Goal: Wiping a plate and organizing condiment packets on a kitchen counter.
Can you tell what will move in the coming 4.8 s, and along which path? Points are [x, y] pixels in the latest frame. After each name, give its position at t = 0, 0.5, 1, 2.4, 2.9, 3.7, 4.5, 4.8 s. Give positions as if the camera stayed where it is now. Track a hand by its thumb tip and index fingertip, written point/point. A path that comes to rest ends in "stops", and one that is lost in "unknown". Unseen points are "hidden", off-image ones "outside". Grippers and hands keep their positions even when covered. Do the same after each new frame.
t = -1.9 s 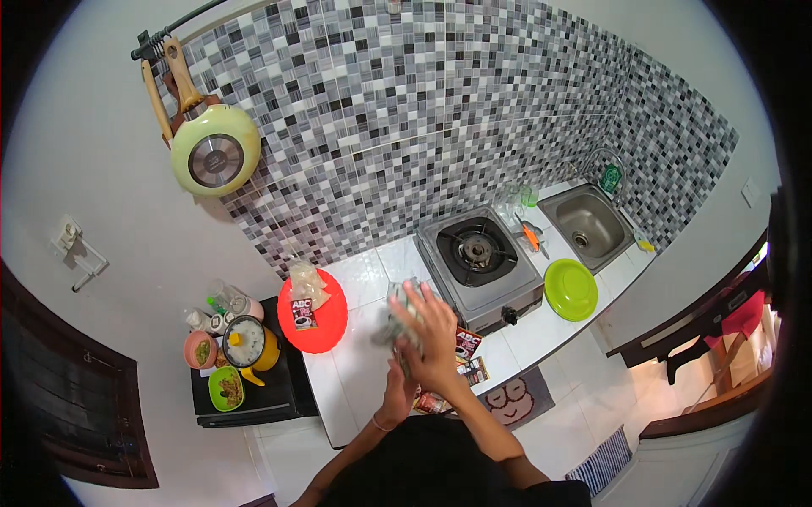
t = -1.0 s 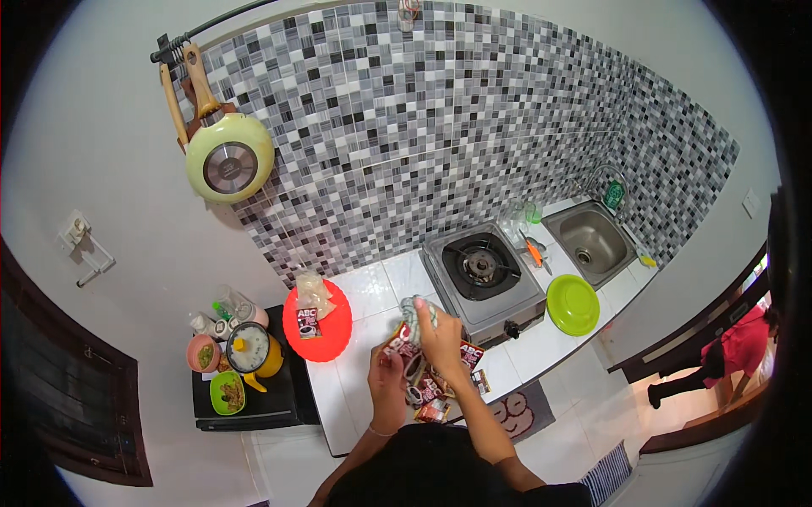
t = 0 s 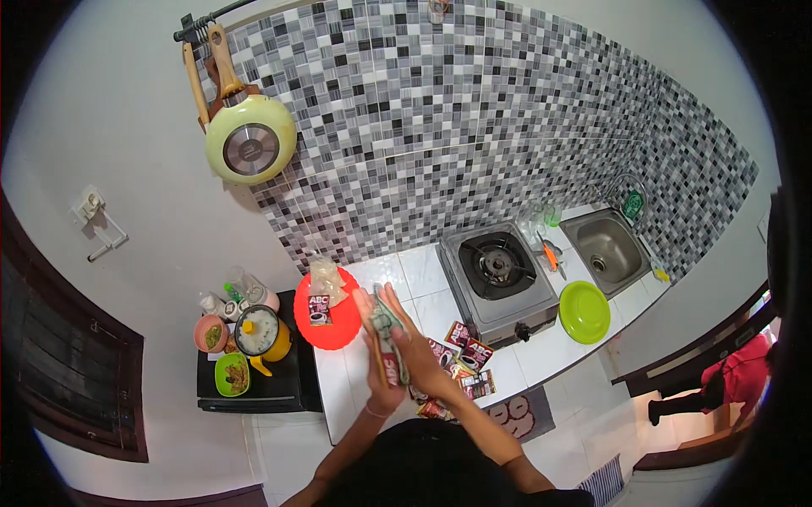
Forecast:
green and white checkered cloth: [387, 324] [390, 318] [378, 325] [456, 378] [456, 379] [459, 376] [501, 379] [503, 387]
dark red ABC sachet: [388, 364] [389, 372] [396, 379] [331, 334] [335, 296] [334, 305] stops
left hand: [369, 342]/[368, 306] [365, 347]/[372, 315] [384, 365]/[389, 334] [327, 335]/[328, 335] [328, 294]/[328, 295] [322, 295]/[323, 291] [433, 358]/[417, 356] [429, 358]/[417, 350]
right hand: [392, 332]/[386, 293] [382, 332]/[384, 285] [384, 325]/[385, 280] [457, 350]/[464, 360] [466, 350]/[472, 368] [470, 347]/[473, 359] [522, 355]/[519, 374] [522, 363]/[518, 381]

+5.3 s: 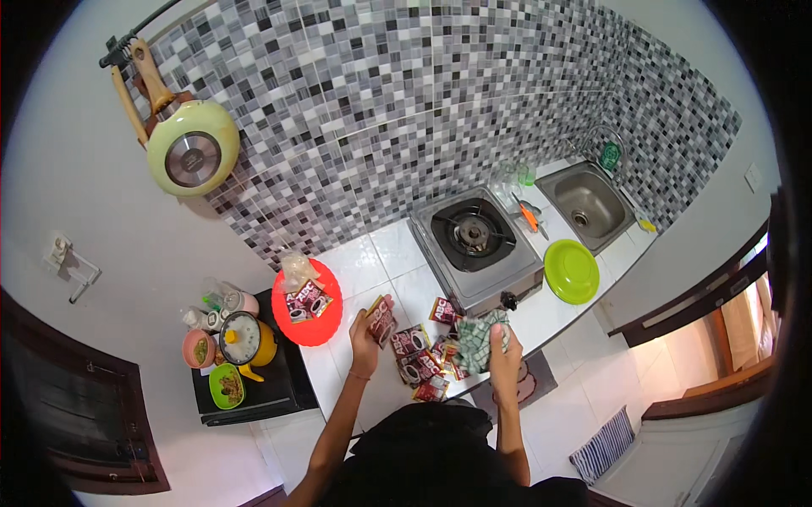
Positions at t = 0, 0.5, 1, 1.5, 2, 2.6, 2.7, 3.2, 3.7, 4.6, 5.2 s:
green and white checkered cloth: [477, 340] [384, 306] [364, 314] [378, 312] [394, 283] [367, 360] [370, 375] [354, 358] [369, 352] [443, 362] [442, 361]
dark red ABC sachet: [381, 321] [382, 325] [385, 330] [388, 338] [403, 338] [346, 327] [356, 328] [346, 366] [357, 361] [344, 346] [296, 307]
left hand: [372, 314]/[383, 307] [384, 334]/[403, 315] [371, 339]/[388, 309] [376, 340]/[387, 302] [370, 343]/[385, 294] [332, 300]/[361, 285] [347, 296]/[376, 275] [323, 323]/[360, 266] [309, 345]/[318, 272] [343, 346]/[344, 340] [293, 311]/[298, 310]
right hand: [494, 327]/[487, 332] [386, 309]/[380, 275] [374, 321]/[374, 275] [391, 306]/[388, 260] [423, 278]/[404, 258] [370, 369]/[363, 351] [366, 379]/[346, 360] [373, 374]/[359, 341] [358, 393]/[369, 329] [430, 357]/[445, 361] [433, 356]/[445, 359]

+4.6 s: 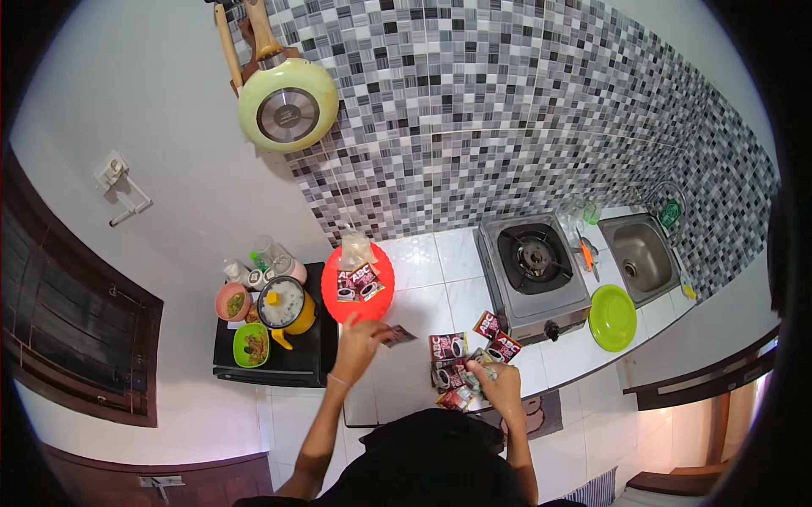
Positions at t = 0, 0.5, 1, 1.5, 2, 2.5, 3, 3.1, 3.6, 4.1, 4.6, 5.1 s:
green and white checkered cloth: [481, 373] [479, 372] [477, 377] [476, 370] [476, 371] [486, 369] [504, 376] [503, 379] [492, 366] [466, 342] [470, 330] [461, 342]
dark red ABC sachet: [395, 335] [346, 285] [352, 284] [347, 284] [345, 282] [355, 280] [360, 286] stops
dark red ABC sachet: [448, 346] [448, 346] [448, 346] [448, 346] [448, 346] [448, 346] [448, 346] [448, 346] [432, 309] [441, 339] [445, 353] [455, 356]
left hand: [391, 335]/[392, 329] [342, 290]/[348, 290] [348, 296]/[347, 274] [351, 303]/[338, 276] [350, 305]/[334, 281] [359, 302]/[349, 282] [444, 355]/[434, 335] [442, 352]/[428, 336] [427, 318]/[430, 320] [441, 336]/[446, 334] [431, 334]/[452, 327] [438, 343]/[460, 323]
right hand: [471, 366]/[482, 373] [473, 365]/[482, 371] [472, 364]/[480, 371] [469, 360]/[480, 372] [469, 360]/[480, 372] [491, 353]/[492, 360] [522, 354]/[520, 363] [520, 359]/[518, 367] [495, 345]/[501, 356] [459, 334]/[473, 338] [464, 307]/[466, 306] [467, 299]/[470, 291]

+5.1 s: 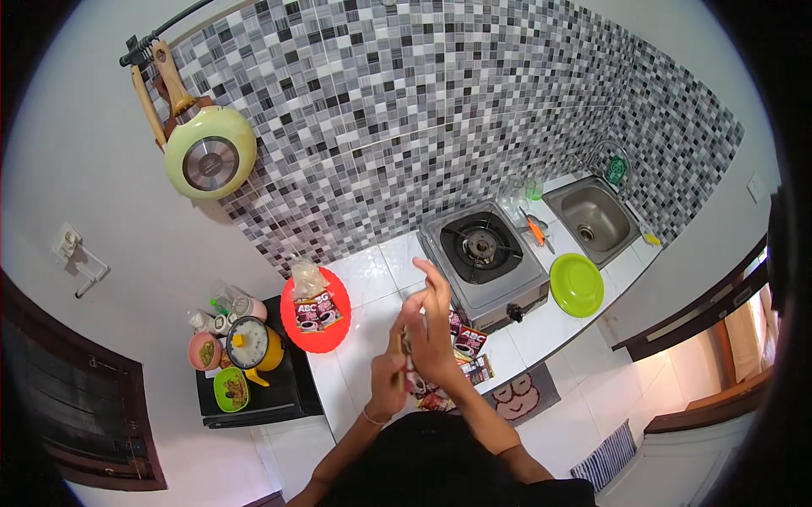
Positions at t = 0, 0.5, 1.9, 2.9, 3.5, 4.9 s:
green and white checkered cloth: [410, 349] hidden [424, 368] [420, 303] [421, 318] [420, 319]
dark red ABC sachet: [405, 364] [404, 363] [373, 329] [416, 356] [385, 331] hidden
left hand: [392, 353]/[411, 329] [409, 361]/[402, 350] [342, 311]/[374, 282] [383, 343]/[419, 324] [367, 335]/[382, 310] [422, 349]/[404, 312]
right hand: [406, 307]/[408, 298] [420, 312]/[431, 265] [406, 364]/[415, 356] [396, 303]/[410, 303] [403, 315]/[414, 317] [426, 310]/[414, 277]

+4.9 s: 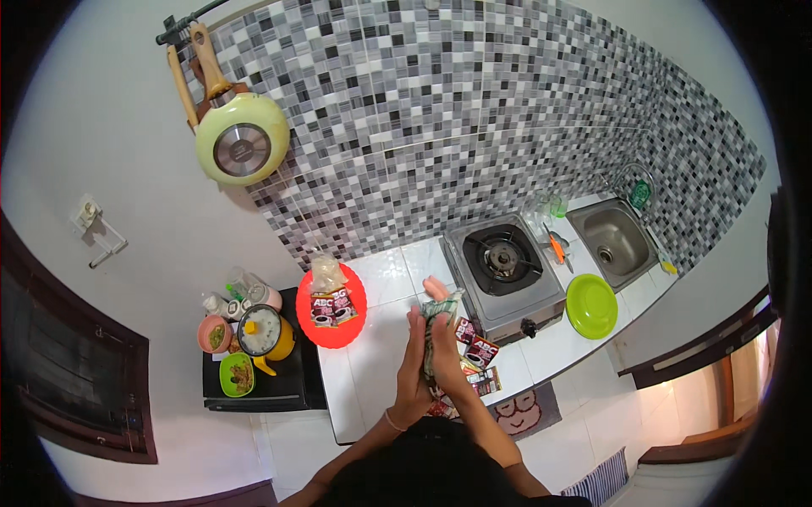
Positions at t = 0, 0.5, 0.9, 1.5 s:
green and white checkered cloth: [436, 324] [422, 370] [436, 350] [477, 369]
dark red ABC sachet: hidden hidden [413, 345] [339, 318]
left hand: [434, 354]/[421, 316] [414, 340]/[424, 321] [407, 364]/[399, 350] [335, 320]/[329, 321]
right hand: [444, 316]/[433, 282] [420, 346]/[408, 349] [419, 347]/[424, 345] [469, 355]/[469, 359]

